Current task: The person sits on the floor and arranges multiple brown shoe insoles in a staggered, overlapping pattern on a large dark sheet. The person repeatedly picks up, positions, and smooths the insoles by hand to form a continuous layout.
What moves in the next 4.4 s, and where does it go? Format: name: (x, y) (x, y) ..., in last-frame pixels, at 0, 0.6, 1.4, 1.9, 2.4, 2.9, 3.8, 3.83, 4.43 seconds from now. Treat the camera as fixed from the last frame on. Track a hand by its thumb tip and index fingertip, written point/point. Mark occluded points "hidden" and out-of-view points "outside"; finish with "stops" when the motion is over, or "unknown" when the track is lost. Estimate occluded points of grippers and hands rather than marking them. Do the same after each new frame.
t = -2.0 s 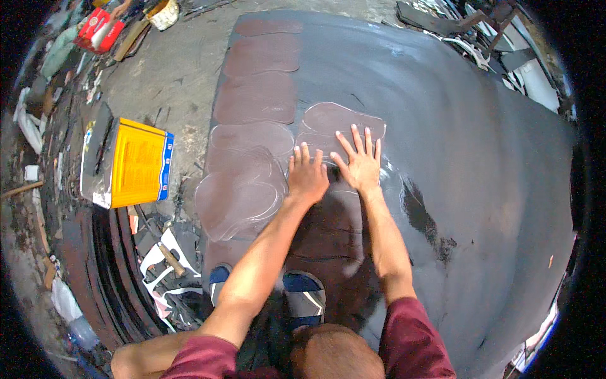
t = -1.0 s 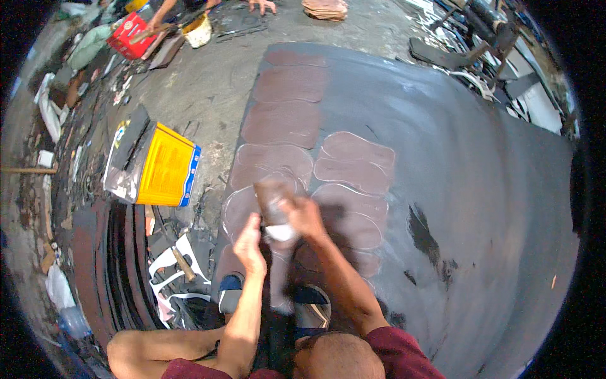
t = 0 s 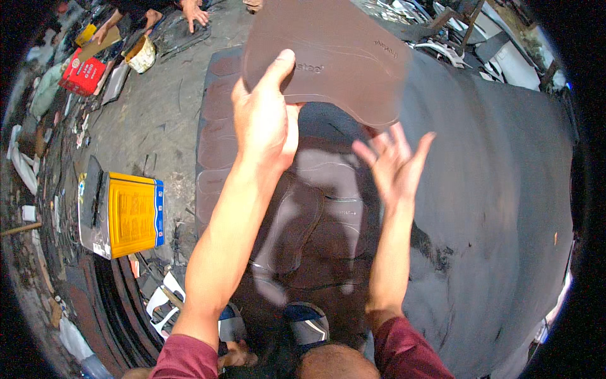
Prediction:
stack of brown insole pieces: (287, 223) (287, 223) (287, 223) (287, 223) (278, 209) (253, 166) (205, 161) stops
brown double insole piece: (327, 62) (318, 113) stops
brown double insole piece: hidden hidden hidden hidden hidden (395, 120) (333, 35) (328, 35) (318, 69)
left hand: (288, 55)/(281, 44) (282, 129)/(274, 123) (301, 139)/(297, 115) (243, 237)/(218, 229) (260, 257)/(251, 239) (194, 181)/(185, 170) (298, 39)/(287, 32) (289, 41)/(277, 34) (283, 86)/(278, 82)
right hand: (409, 135)/(375, 121) (354, 112)/(361, 99) (305, 124)/(306, 104) (332, 128)/(347, 109) (277, 260)/(277, 239) (423, 121)/(419, 118) (372, 69)/(385, 67) (356, 71)/(364, 68) (343, 84)/(349, 78)

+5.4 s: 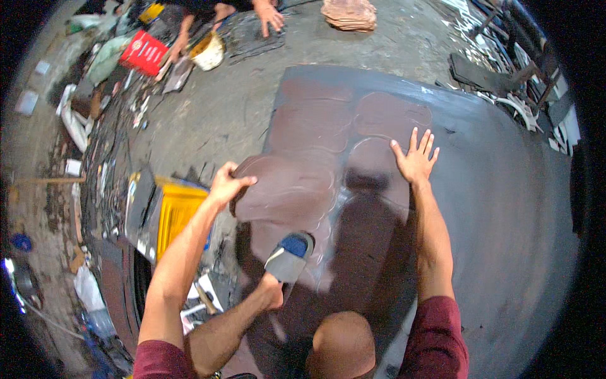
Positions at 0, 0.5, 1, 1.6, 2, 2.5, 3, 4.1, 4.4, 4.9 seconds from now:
stack of brown insole pieces: (282, 188) (305, 245) (312, 323) (313, 325) (313, 325) (313, 325) (313, 325) (304, 268) (312, 350) outside
brown double insole piece: hidden hidden (457, 347) outside outside outside stops
left hand: (254, 181)/(245, 173) (272, 274)/(274, 227) (266, 319)/(268, 299) outside outside outside outside (286, 282)/(268, 264) (280, 359)/(270, 341) outside
right hand: (399, 144)/(420, 131) (285, 295)/(295, 277) outside outside outside outside outside outside outside outside

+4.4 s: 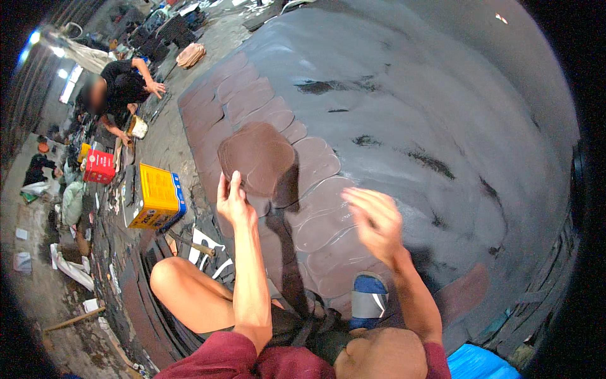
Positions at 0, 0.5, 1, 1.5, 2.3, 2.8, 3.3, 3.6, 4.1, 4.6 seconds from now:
stack of brown insole pieces: (258, 159) (316, 181) (283, 184) (284, 190) (284, 190) (284, 190) (284, 190) (279, 183) (288, 189) (265, 220)
brown double insole piece: hidden hidden (429, 143) (489, 224) (443, 261) stops
left hand: (235, 177)/(223, 175) (281, 200)/(278, 192) (239, 196)/(231, 195) (462, 230)/(468, 206) (398, 276)/(391, 265) (392, 263)/(383, 255) (260, 207)/(242, 215) (242, 201)/(247, 199) (260, 228)/(258, 222) (253, 227)/(224, 222)
right hand: (353, 210)/(347, 198) (296, 215)/(315, 192) (472, 161)/(475, 150) (473, 268)/(483, 252) (462, 258)/(466, 248) (450, 261)/(468, 247) (444, 236)/(457, 220) (415, 243)/(426, 226) (276, 227)/(286, 205) (434, 160)/(434, 150)

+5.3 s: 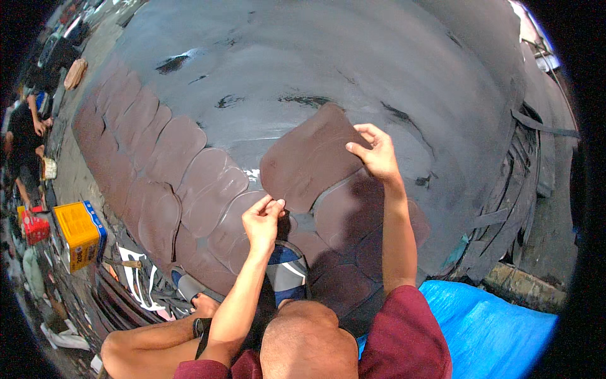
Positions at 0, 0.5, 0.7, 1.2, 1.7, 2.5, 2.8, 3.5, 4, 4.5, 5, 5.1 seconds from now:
stack of brown insole pieces: (158, 223) (158, 223) (158, 223) (162, 222) (151, 205) (154, 233) (154, 233) (154, 233) (154, 233) (154, 233) (131, 206) (110, 192)
brown double insole piece: (312, 158) (314, 162) (294, 169) stops
brown double insole piece: hidden hidden hidden hidden hidden (187, 154) (240, 117) (264, 122) (254, 128) stops
left hand: (282, 201)/(275, 195) (283, 202)/(273, 198) (282, 205)/(273, 201) (158, 249)/(163, 255) (139, 234)/(141, 230) (217, 188)/(202, 167) (205, 148)/(196, 130) (240, 156)/(233, 154) (263, 165)/(244, 157) (184, 212)/(168, 207) (137, 230)/(129, 226) (128, 227)/(118, 218)
right hand: (348, 147)/(350, 131) (344, 146)/(347, 133) (312, 159)/(317, 131) (272, 185)/(273, 162) (149, 235)/(152, 220) (223, 180)/(218, 176) (320, 93)/(327, 72) (304, 105)/(305, 89) (292, 115)/(294, 88) (281, 105)/(279, 84) (141, 204)/(128, 201) (113, 236)/(102, 222)

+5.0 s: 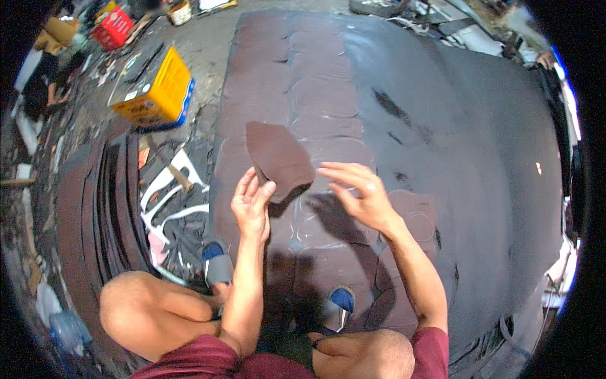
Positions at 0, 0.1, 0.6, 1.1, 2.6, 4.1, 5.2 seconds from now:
stack of brown insole pieces: (279, 159) (290, 133) (306, 137) (282, 151) (346, 121) (283, 144) (229, 171)
brown single insole: hidden hidden (367, 128) outside (350, 15) stops
brown double insole piece: hidden hidden hidden hidden (435, 141) (417, 150) (417, 150)
left hand: (269, 184)/(253, 168) (277, 179)/(266, 156) (290, 160)/(285, 149) (245, 166)/(250, 167) (412, 129)/(401, 109) (280, 168)/(258, 163) (256, 178)/(236, 169)
right hand: (332, 189)/(324, 172) (289, 184)/(284, 155) (368, 99)/(366, 95) outside (460, 157)/(462, 155) (371, 150)/(372, 139) (435, 101)/(431, 97)

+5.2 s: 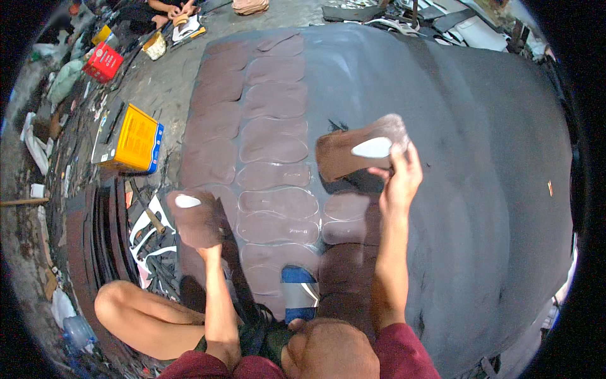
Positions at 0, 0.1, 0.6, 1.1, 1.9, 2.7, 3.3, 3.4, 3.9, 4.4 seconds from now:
stack of brown insole pieces: (196, 216) (230, 205) (248, 175) stops
brown single insole: (360, 149) (366, 170) (322, 191) (267, 198) (362, 178) stops
brown single insole: hidden hidden hidden hidden hidden hidden (393, 175) (375, 160) (357, 155) (358, 154)
left hand: (218, 224)/(202, 215) (247, 216)/(231, 204) (315, 223)/(301, 198) (250, 198)/(247, 191) (326, 179)/(322, 174) (252, 206)/(222, 207) (352, 190)/(341, 171) (341, 170)/(331, 154) (324, 160)/(318, 153) (342, 179)/(338, 158)
right hand: (400, 149)/(398, 141) (379, 175)/(386, 163) (334, 211)/(327, 210) (418, 224)/(422, 213) (390, 187)/(398, 179) (366, 209)/(370, 193) (394, 173)/(408, 164) (397, 160)/(412, 152) (384, 158)/(390, 151) (382, 158)/(389, 150)

